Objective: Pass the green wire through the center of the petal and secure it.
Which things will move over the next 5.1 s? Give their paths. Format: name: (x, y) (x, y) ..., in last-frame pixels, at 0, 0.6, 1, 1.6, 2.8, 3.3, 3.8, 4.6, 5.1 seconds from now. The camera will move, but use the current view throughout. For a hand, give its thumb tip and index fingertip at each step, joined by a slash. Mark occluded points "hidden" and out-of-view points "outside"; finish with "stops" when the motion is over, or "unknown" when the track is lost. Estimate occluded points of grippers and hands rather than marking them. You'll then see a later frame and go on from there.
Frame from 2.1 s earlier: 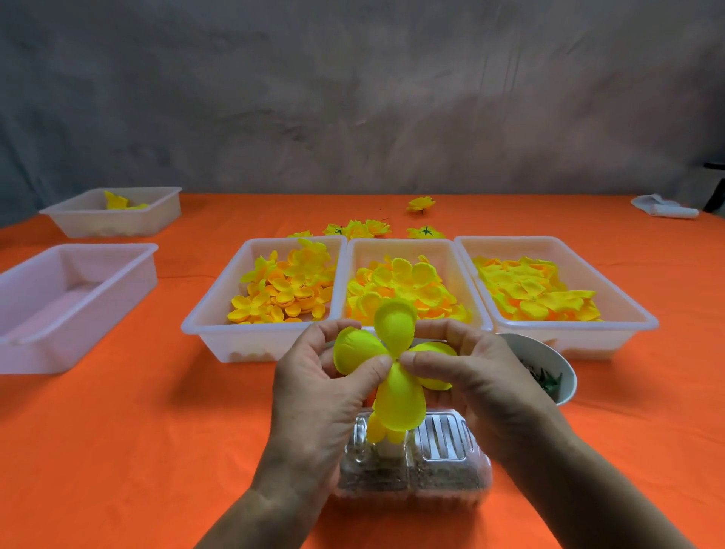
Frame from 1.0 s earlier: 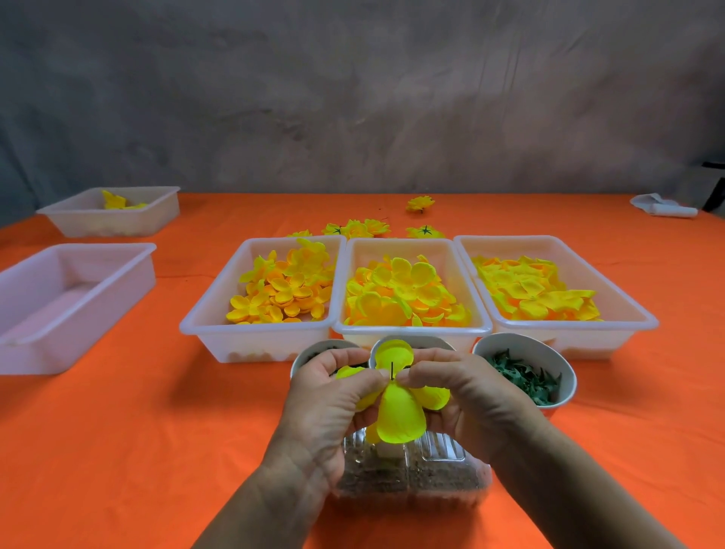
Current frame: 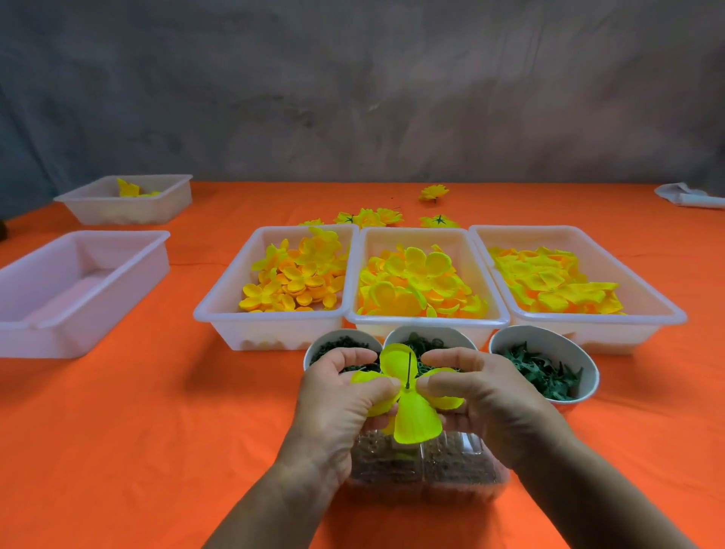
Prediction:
yellow four-lobed petal layer: (408, 392) (408, 392) (408, 389) (405, 405) (407, 409) (407, 407) (406, 408) (407, 414) (408, 415)
yellow four-lobed petal layer: hidden hidden hidden hidden hidden (432, 263) (445, 267) (441, 276) (428, 338)
left hand: (397, 383)/(380, 357) (392, 368)/(384, 360) (392, 367)/(379, 356) (400, 384)/(382, 360) (420, 398)/(413, 396) (420, 396)/(413, 397) (420, 399)/(411, 397) (415, 399)/(408, 399) (423, 398)/(412, 394)
right hand: (412, 388)/(411, 360) (410, 381)/(400, 369) (417, 372)/(414, 362) (413, 402)/(419, 387) (422, 362)/(432, 364) (445, 292)/(433, 280) (440, 272)/(445, 276) (440, 269)/(444, 260) (424, 347)/(407, 326)

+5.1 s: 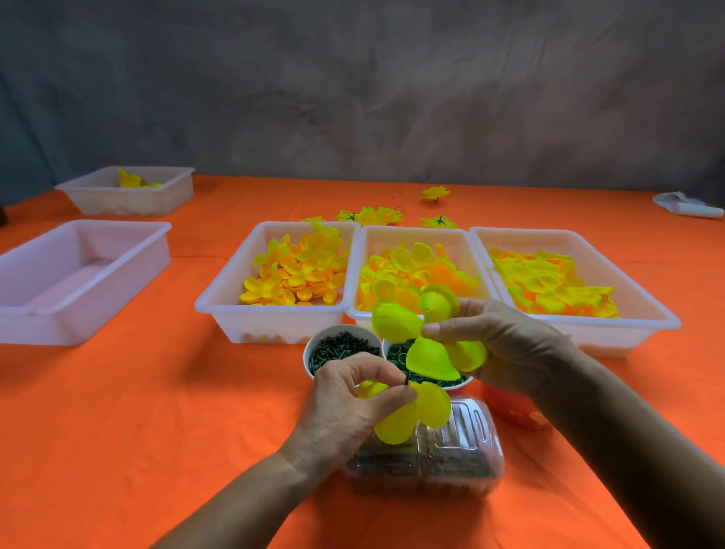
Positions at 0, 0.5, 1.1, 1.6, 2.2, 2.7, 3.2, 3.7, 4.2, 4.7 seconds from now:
yellow four-lobed petal layer: (407, 408) (405, 410) (403, 419) (402, 420) (403, 419) (403, 420) (398, 426) (400, 429) stops
yellow four-lobed petal layer: (428, 333) (441, 324) (410, 348) (413, 354) (410, 351) (412, 352) (412, 368) (409, 379) stops
left hand: (422, 391)/(411, 387) (413, 390)/(406, 389) (426, 390)/(419, 376) (424, 390)/(413, 373) (424, 384)/(423, 369) (424, 388)/(420, 368) (421, 406)/(417, 373) (415, 414)/(407, 392) (418, 419)/(406, 375) (370, 358)/(385, 360)
right hand: (424, 341)/(408, 321) (441, 327)/(425, 312) (410, 357)/(393, 337) (411, 368)/(396, 343) (410, 356)/(394, 340) (413, 356)/(396, 339) (415, 369)/(397, 348) (413, 375)/(393, 353) stops

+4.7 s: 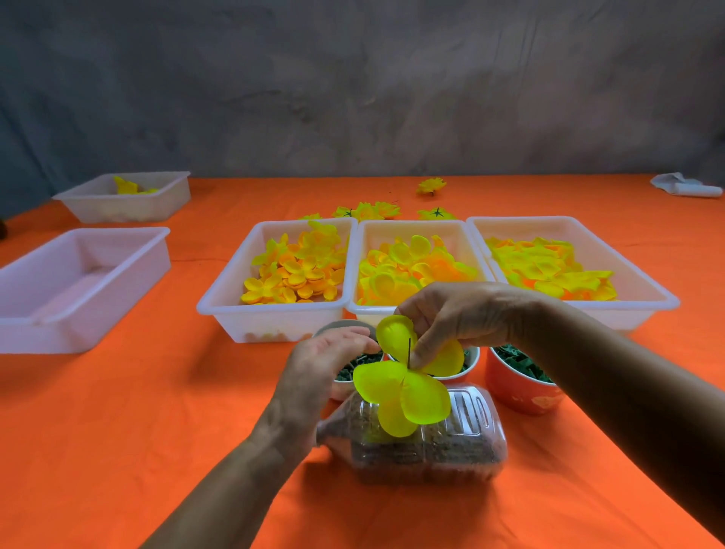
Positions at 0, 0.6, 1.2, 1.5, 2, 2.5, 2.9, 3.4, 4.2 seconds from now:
left hand: (371, 350)/(386, 352) (396, 361)/(391, 375) (400, 353)/(381, 375) (396, 363)/(383, 379) (402, 366)/(385, 387) (400, 373)/(384, 386) (400, 362)/(389, 382) (397, 363)/(386, 384) (406, 363)/(390, 382)
right hand: (411, 367)/(392, 349) (407, 352)/(396, 338) (411, 377)/(404, 352) (415, 384)/(413, 361) (407, 380)/(408, 364) (409, 380)/(414, 360) (412, 376)/(413, 359) (408, 377)/(415, 355) (412, 378)/(420, 353)

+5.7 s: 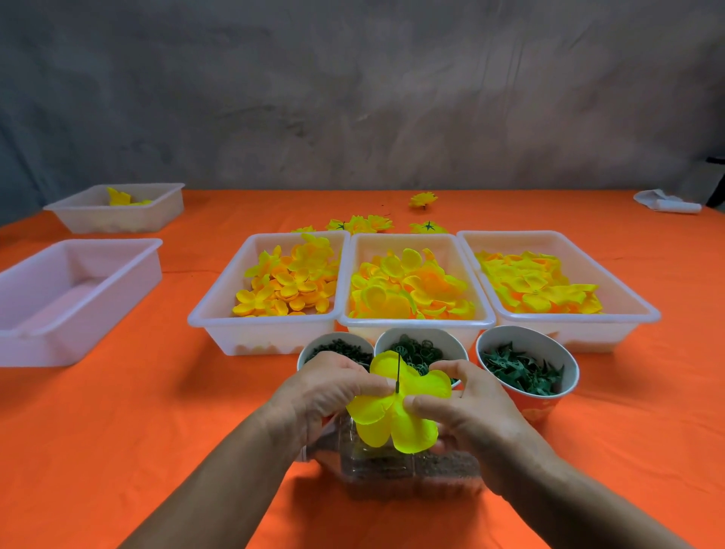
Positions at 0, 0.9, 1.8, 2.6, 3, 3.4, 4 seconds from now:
left hand: (396, 386)/(377, 397) (404, 382)/(367, 399) (400, 381)/(377, 390) (388, 392)/(373, 400) (397, 390)/(394, 382) stops
right hand: (402, 405)/(420, 364) (399, 410)/(418, 369) (399, 388)/(401, 347) (390, 397)/(388, 389) stops

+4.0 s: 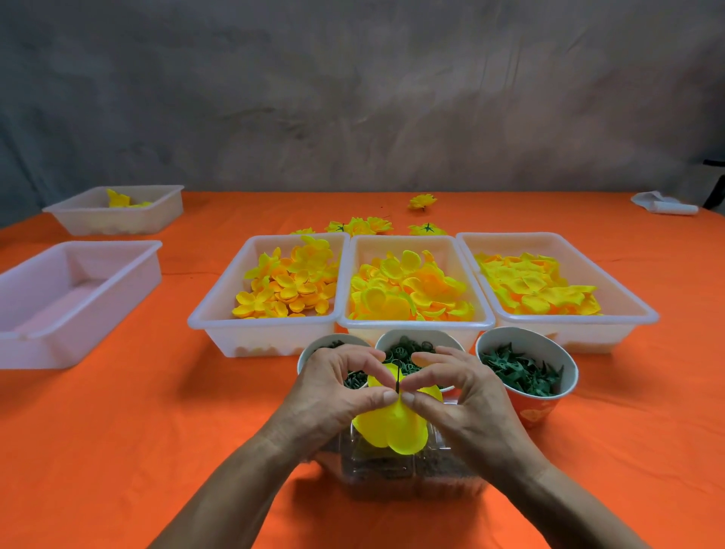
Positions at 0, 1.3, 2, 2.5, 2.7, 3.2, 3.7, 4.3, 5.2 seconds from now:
left hand: (397, 396)/(396, 385) (396, 395)/(400, 389) (400, 396)/(398, 391) (400, 398)/(401, 390) (398, 399)/(399, 390) (398, 399)/(399, 391) (398, 398)/(399, 392) (404, 395)/(398, 394) (405, 401)/(397, 402)
right hand: (396, 398)/(392, 387) (425, 467)/(407, 437) (404, 409)/(404, 400) (400, 400)/(397, 391) (417, 384)/(412, 376) (432, 393)/(432, 383) (435, 392)/(434, 375) (440, 385)/(433, 380) (539, 292)/(538, 275)

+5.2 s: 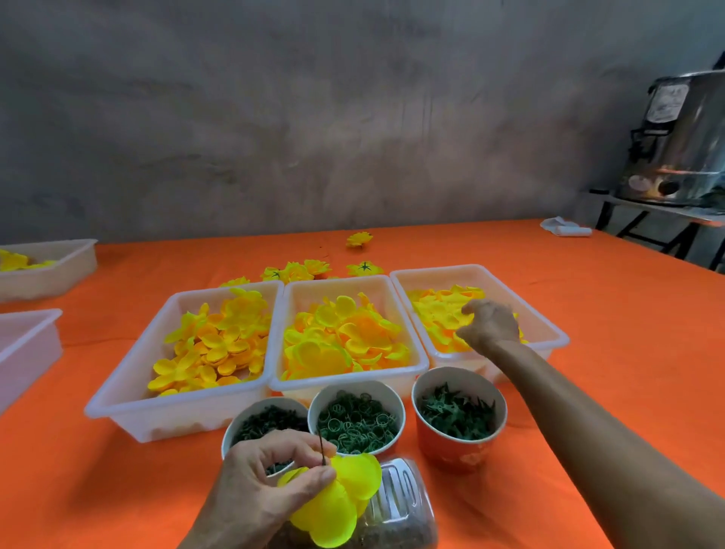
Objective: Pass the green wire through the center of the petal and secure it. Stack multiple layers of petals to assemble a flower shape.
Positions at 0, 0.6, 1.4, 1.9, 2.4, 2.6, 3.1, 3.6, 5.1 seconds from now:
yellow four-lobed petal layer: (331, 494) (334, 492) (345, 467) (329, 474) stops
yellow pointed petal layer: hidden hidden hidden (433, 308) (435, 297) (428, 307) (419, 312) (355, 309) (330, 388)
yellow pointed petal layer: hidden hidden hidden (441, 306) (461, 292) (454, 300) (442, 306) (414, 305) (394, 425)
left hand: (332, 479)/(325, 481) (332, 479)/(326, 483) (346, 450)/(355, 449) (281, 450)/(311, 410) (368, 328)/(374, 324) (378, 321)/(381, 313) (400, 333)/(403, 286) (354, 309)/(355, 308) (323, 382)/(321, 384)
right hand: (466, 327)/(464, 311) (484, 331)/(479, 340) (433, 336)/(433, 323) (436, 312)/(434, 322) (459, 298)/(458, 285) (451, 313)/(449, 299) (441, 312)/(435, 307) (413, 300)/(406, 301) (337, 400)/(323, 381)

